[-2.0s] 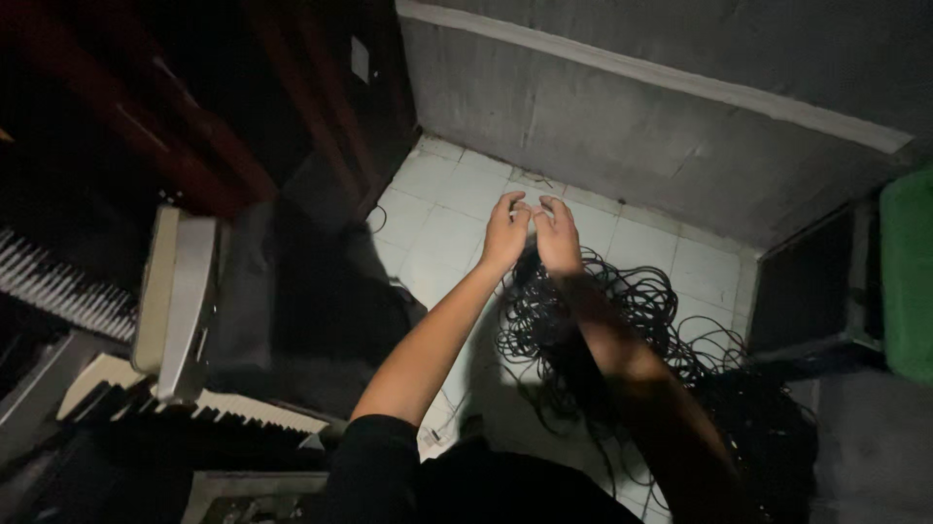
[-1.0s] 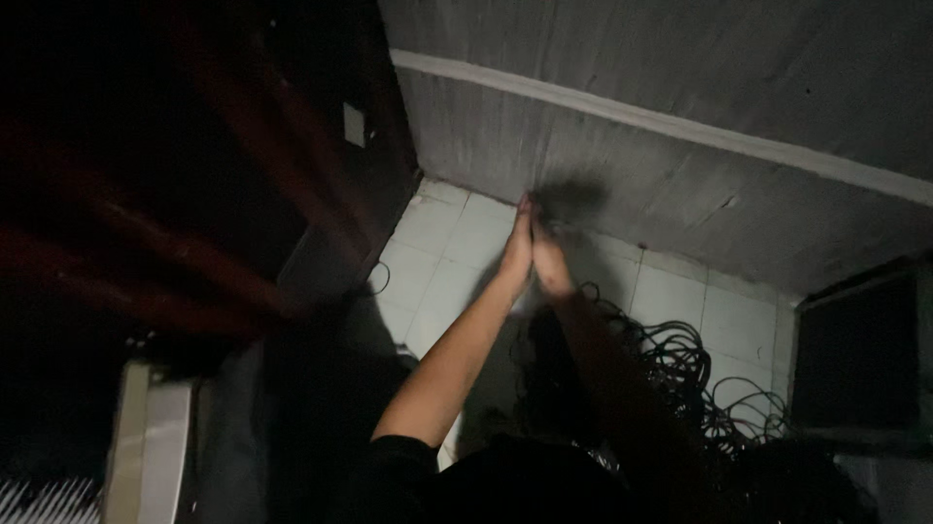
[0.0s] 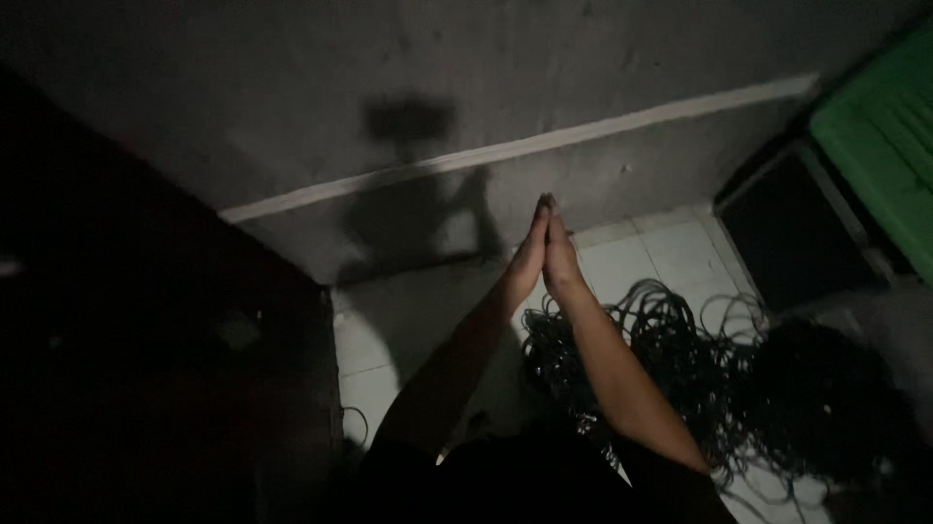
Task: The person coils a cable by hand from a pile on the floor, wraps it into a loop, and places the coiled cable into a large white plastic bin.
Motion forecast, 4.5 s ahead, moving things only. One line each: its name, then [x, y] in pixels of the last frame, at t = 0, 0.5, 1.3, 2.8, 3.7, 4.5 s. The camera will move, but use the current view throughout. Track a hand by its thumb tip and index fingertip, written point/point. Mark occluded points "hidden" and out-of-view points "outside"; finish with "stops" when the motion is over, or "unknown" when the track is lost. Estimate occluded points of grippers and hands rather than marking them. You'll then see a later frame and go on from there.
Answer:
left hand: [538, 208]/[548, 196] [628, 163]/[632, 163] [825, 162]/[829, 169] outside outside outside
right hand: [557, 210]/[545, 200] [646, 167]/[639, 158] [848, 162]/[838, 167] outside outside outside

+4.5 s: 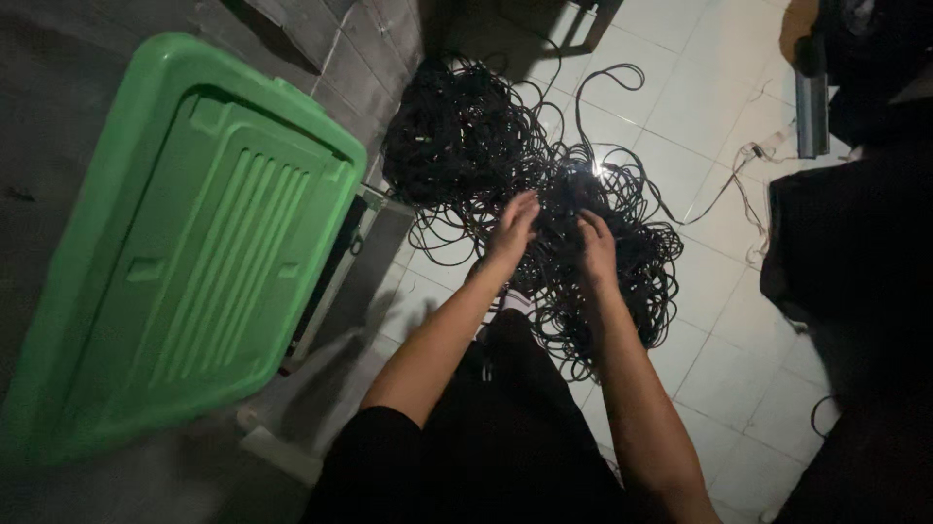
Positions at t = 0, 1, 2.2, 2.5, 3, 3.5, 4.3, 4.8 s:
coiled black cable with green-marked plug: hidden hidden hidden [453, 30] [448, 35] [454, 33] outside [465, 3]
left hand: [533, 207]/[534, 195] [507, 130]/[506, 124] [458, 51]/[438, 34] [460, 55]/[443, 36] [464, 57]/[453, 52] [466, 55]/[454, 52] outside [462, 8]/outside
right hand: [581, 223]/[578, 212] [521, 138]/[519, 128] [467, 54]/[465, 28] [466, 51]/[462, 25] [471, 42]/[469, 21] [475, 20]/[473, 21] outside [484, 6]/outside

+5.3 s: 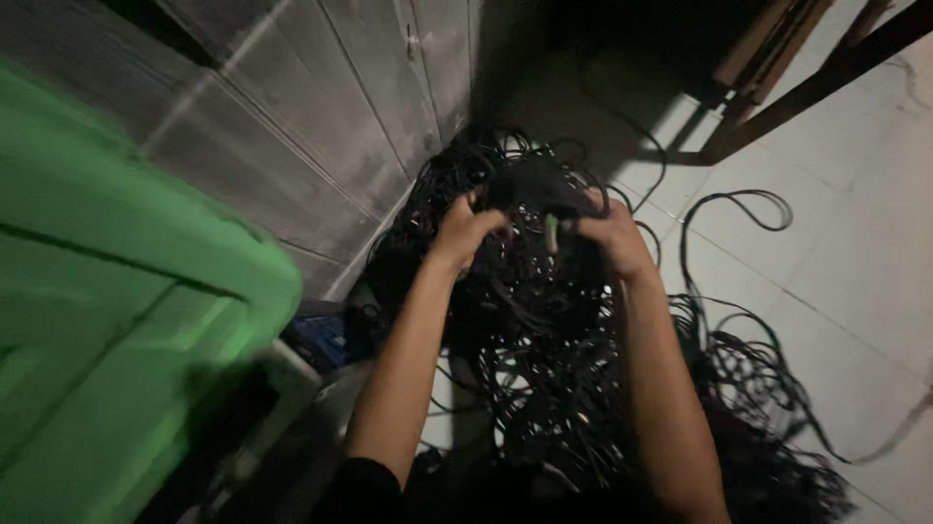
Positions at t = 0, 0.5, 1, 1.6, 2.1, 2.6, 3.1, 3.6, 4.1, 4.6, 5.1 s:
coiled black cable with green-marked plug: [539, 240] [555, 213] [623, 266] outside outside hidden hidden hidden hidden hidden hidden
left hand: [502, 217]/[507, 196] [493, 168]/[484, 156] [539, 277]/[453, 149] outside/[795, 114] outside unknown
right hand: [570, 227]/[560, 201] [651, 258]/[634, 247] [824, 376]/[778, 300] outside unknown

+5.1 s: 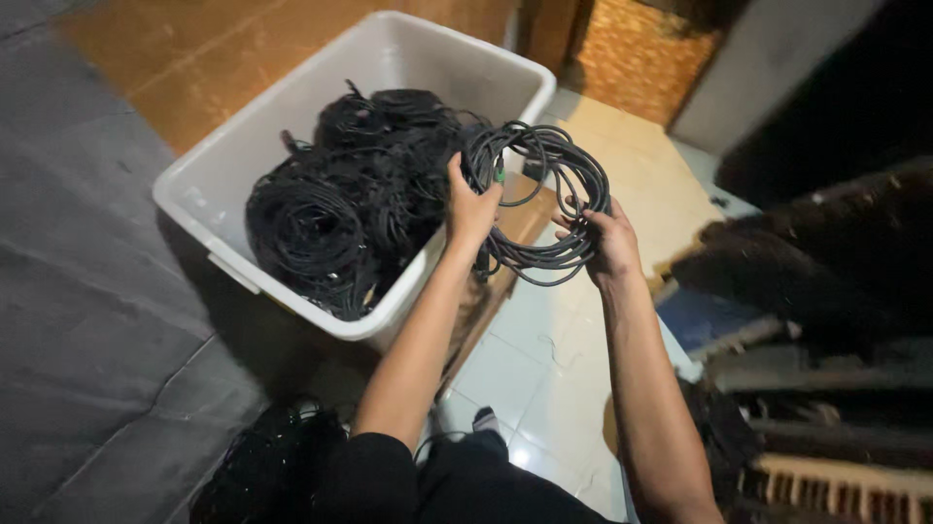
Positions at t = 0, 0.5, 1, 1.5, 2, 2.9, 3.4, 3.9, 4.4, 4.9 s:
coiled black cable with green-marked plug: [535, 201] [427, 165] [391, 86] [365, 68] [354, 108] [347, 112] [347, 112] hidden hidden hidden
left hand: [496, 189]/[461, 160] [385, 154]/[347, 139] [351, 87]/[316, 75] [334, 67]/[297, 60] [342, 108]/[330, 95] [327, 109]/[307, 86] [249, 179]/[209, 154] outside outside unknown
right hand: [588, 214]/[584, 190] [472, 171]/[467, 150] [433, 78]/[424, 62] [397, 56]/[391, 47] [379, 112]/[377, 101] [332, 94]/[318, 73] [226, 168]/[206, 158] outside outside unknown

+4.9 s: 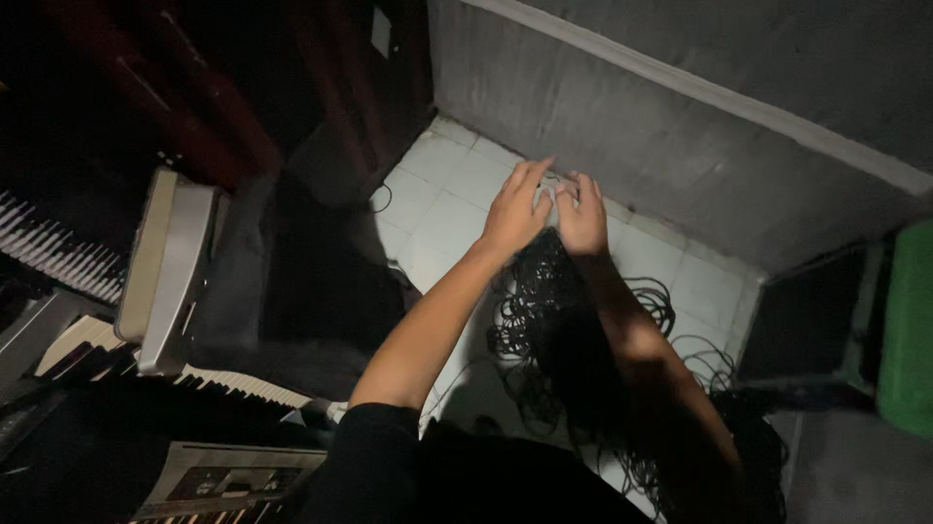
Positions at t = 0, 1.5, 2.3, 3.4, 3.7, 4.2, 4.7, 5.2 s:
left hand: [546, 195]/[548, 159] outside outside outside [780, 31]/[810, 32] [752, 117]/[775, 128] [748, 182]/[766, 200] [758, 237]/[773, 257]
right hand: [561, 188]/[569, 173] outside outside [766, 24]/[776, 42] [764, 68]/[775, 86] [717, 134]/[720, 154] [687, 206]/[686, 225] [701, 259]/[699, 278]

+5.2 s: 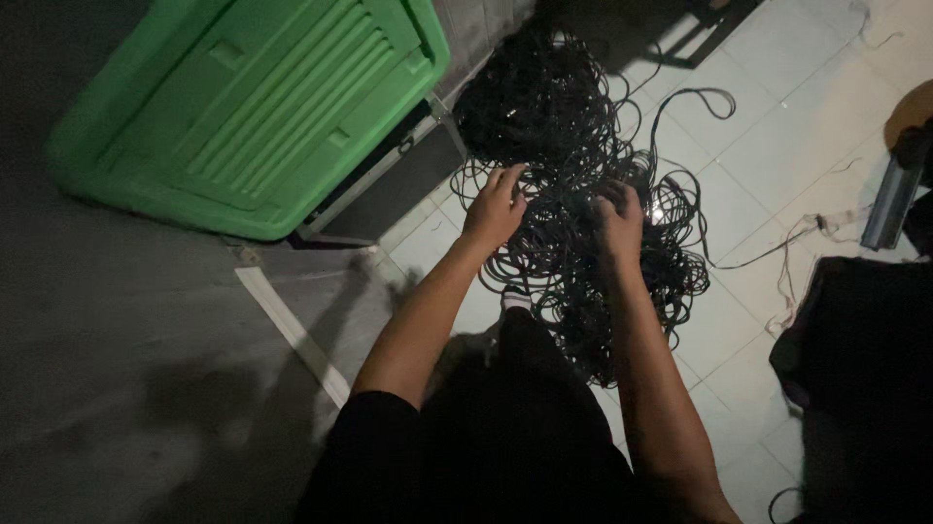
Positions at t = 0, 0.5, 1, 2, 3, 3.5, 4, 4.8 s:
coiled black cable with silver plug: hidden hidden hidden hidden [539, 39] [545, 40] [554, 38] [553, 7]
left hand: [522, 198]/[521, 166] [509, 158]/[510, 128] [475, 120]/[476, 98] [521, 57]/[522, 39] [535, 52]/[527, 52] [550, 53]/[540, 59] [568, 58]/[557, 64] outside
right hand: [600, 201]/[609, 181] [581, 163]/[591, 148] [542, 124]/[553, 115] [554, 87]/[565, 76] [539, 77]/[547, 70] [560, 38]/[559, 50] [563, 41]/[561, 36] outside

